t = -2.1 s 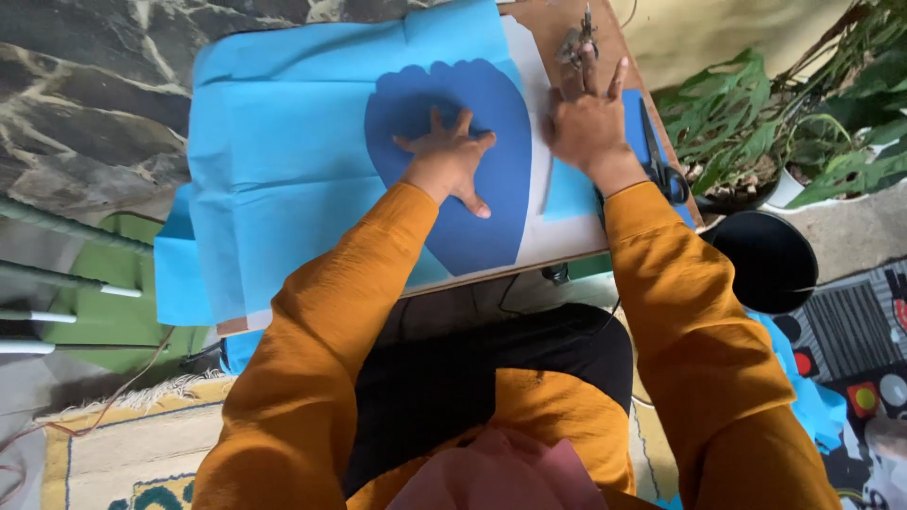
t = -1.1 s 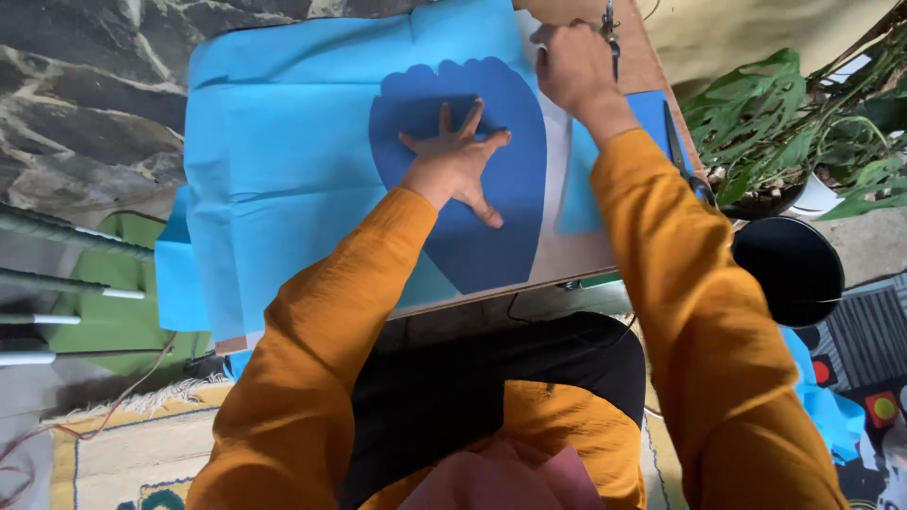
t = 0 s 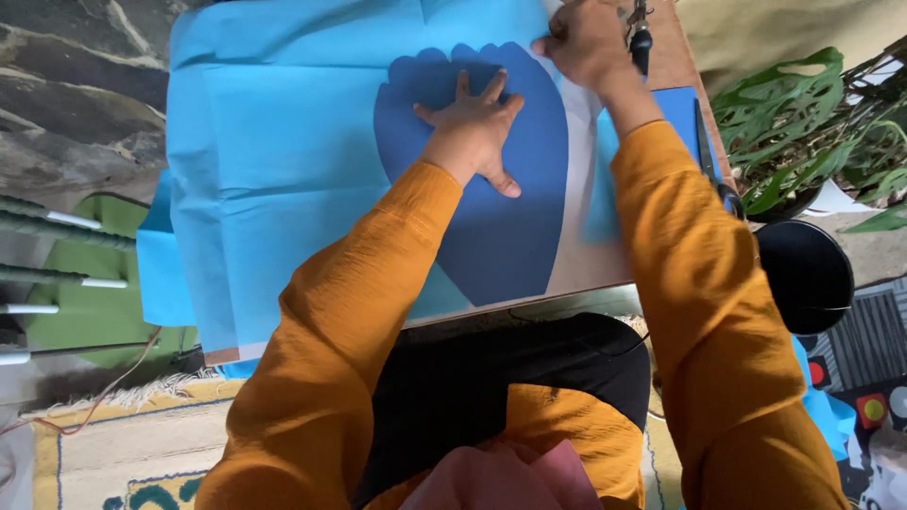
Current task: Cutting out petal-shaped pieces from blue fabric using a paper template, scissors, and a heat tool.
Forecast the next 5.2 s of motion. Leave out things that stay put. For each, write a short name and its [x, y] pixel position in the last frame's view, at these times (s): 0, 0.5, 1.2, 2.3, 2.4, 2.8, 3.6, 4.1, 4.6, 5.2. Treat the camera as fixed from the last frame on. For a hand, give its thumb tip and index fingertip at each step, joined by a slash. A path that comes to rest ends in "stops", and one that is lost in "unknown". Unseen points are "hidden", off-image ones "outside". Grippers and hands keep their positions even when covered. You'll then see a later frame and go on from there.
large light blue fabric sheet: [281, 163] [280, 164] [285, 169] [288, 167] [288, 169] [295, 173] [294, 172] [300, 174] [297, 171] [278, 171]
left hand: [516, 199]/[517, 102] [517, 197]/[518, 97] [519, 200]/[527, 96] [517, 198]/[509, 87] [517, 199]/[509, 88] [514, 200]/[507, 92] [521, 197]/[507, 92] [523, 192]/[499, 89] [523, 197]/[492, 96] [528, 182]/[507, 100]
right hand: [535, 47]/[563, 49] [554, 84]/[573, 84] [562, 84]/[592, 86] [515, 28]/[509, 3] [499, 39]/[503, 14] [473, 12]/outside [411, 39]/[424, 18] [373, 47]/[414, 21] [344, 79]/[363, 35] [518, 215]/[517, 176]

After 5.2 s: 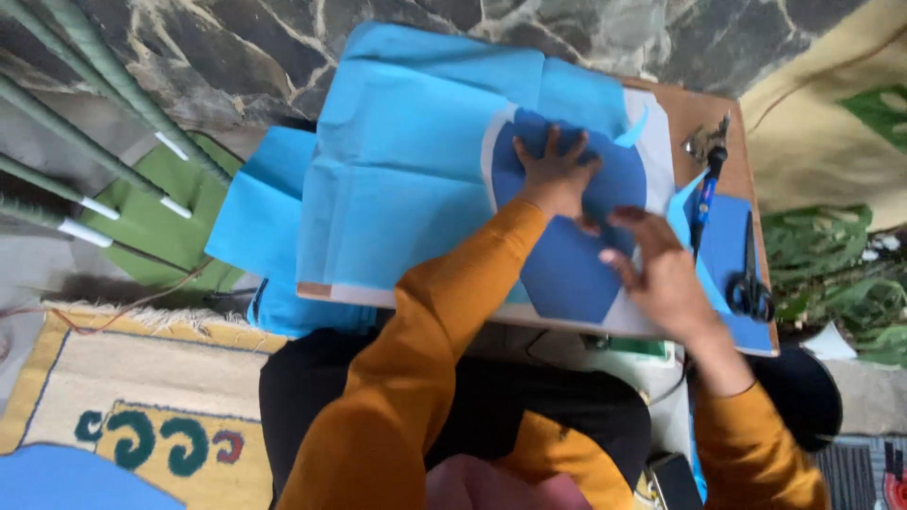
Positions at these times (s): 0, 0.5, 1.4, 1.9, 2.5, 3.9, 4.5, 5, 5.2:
blue and black soldering iron: [707, 184] [707, 184] [707, 192] [797, 201] [719, 207] [726, 190] [694, 183] stops
left hand: [599, 233]/[597, 165] [568, 254]/[563, 191] [595, 273]/[620, 215] [595, 273]/[629, 204] stops
right hand: [601, 250]/[609, 219] [583, 309]/[591, 277] [727, 210]/[711, 192] [808, 206]/[812, 188] [725, 211]/[740, 198] [767, 208]/[750, 190] [725, 211]/[705, 171] [651, 210]/[654, 190] [690, 185]/[697, 168]

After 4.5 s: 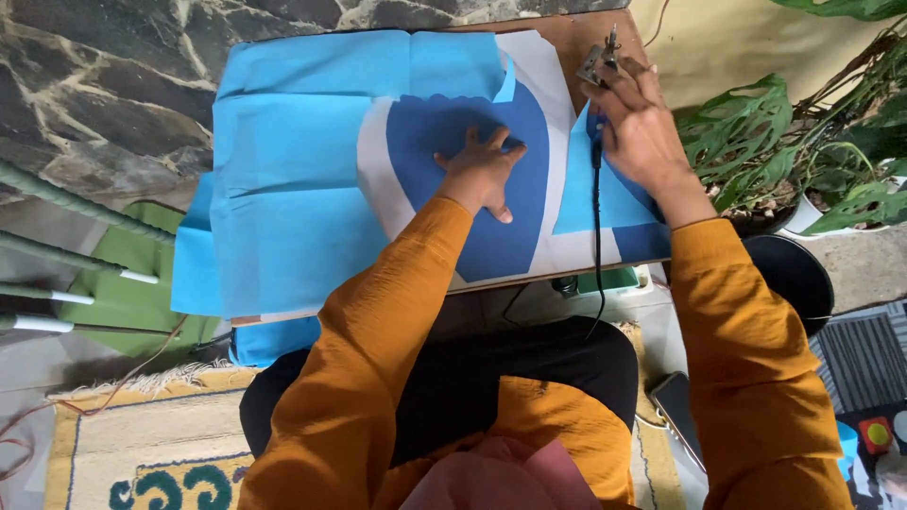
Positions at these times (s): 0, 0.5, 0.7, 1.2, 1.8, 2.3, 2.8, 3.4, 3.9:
dark blue paper petal template: [473, 177] [473, 177] [473, 177] [475, 176] [492, 304] [496, 364] [502, 388] [500, 412] [510, 453]
left hand: [506, 224]/[524, 147] [507, 225]/[524, 148] [508, 224]/[524, 148] [497, 210]/[512, 153] [442, 366]/[469, 374] [435, 365]/[461, 342] [443, 384]/[452, 394] [455, 417]/[480, 424] [526, 498]/[507, 400]
right hand: [613, 125]/[579, 93] [547, 147]/[550, 126] [576, 111]/[579, 91] [507, 297]/[497, 244] [542, 409]/[520, 387] [537, 479]/[551, 428] [581, 357]/[601, 330] [522, 414]/[557, 365] outside/[521, 405]

